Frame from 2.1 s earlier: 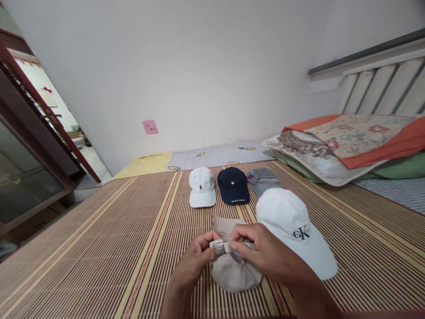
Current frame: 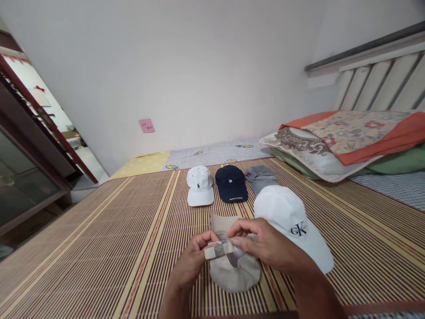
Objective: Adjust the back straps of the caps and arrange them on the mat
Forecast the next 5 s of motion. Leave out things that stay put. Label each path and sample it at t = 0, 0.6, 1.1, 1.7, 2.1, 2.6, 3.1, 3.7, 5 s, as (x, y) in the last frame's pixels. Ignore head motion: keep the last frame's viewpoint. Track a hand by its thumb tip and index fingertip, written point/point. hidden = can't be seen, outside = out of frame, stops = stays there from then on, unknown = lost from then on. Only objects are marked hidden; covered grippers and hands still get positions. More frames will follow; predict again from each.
beige baseball cap: (234, 261) (233, 261) (237, 263) (240, 263) (240, 265) (239, 262) (230, 256) (234, 260) (241, 269)
left hand: (222, 246)/(217, 252) (221, 243)/(216, 250) (225, 243)/(219, 252) (223, 240)/(220, 251) (224, 240)/(220, 251) (217, 247)/(214, 245) (210, 239)/(207, 238) (214, 245)/(212, 244) (225, 254)/(220, 257)
right hand: (232, 242)/(230, 246) (235, 245)/(239, 248) (231, 247)/(238, 252) (232, 249)/(237, 253) (230, 250)/(235, 254) (227, 243)/(235, 249) (232, 251)/(229, 250) (235, 234)/(234, 237) (224, 253)/(225, 255)

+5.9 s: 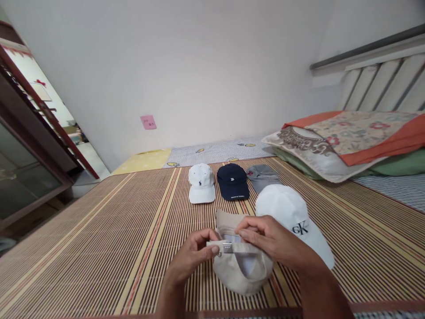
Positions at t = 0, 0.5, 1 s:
beige baseball cap: (242, 260) (221, 252) (223, 271)
left hand: (221, 247)/(216, 249) (195, 236)/(194, 243) (188, 247)/(186, 251)
right hand: (237, 232)/(240, 243) (233, 254)/(229, 241) (238, 258)/(241, 257)

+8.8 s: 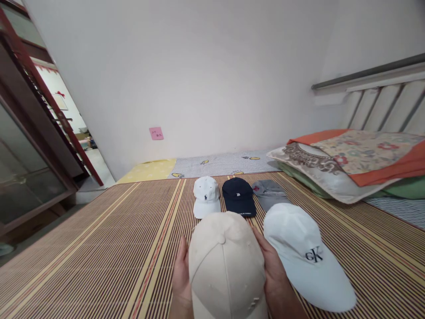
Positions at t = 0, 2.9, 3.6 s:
beige baseball cap: (227, 268) (231, 255) (231, 258)
left hand: (186, 237)/(207, 229) (197, 228)/(209, 227) (201, 228)/(210, 229)
right hand: (247, 227)/(234, 225) (248, 222)/(242, 222) (246, 224)/(243, 225)

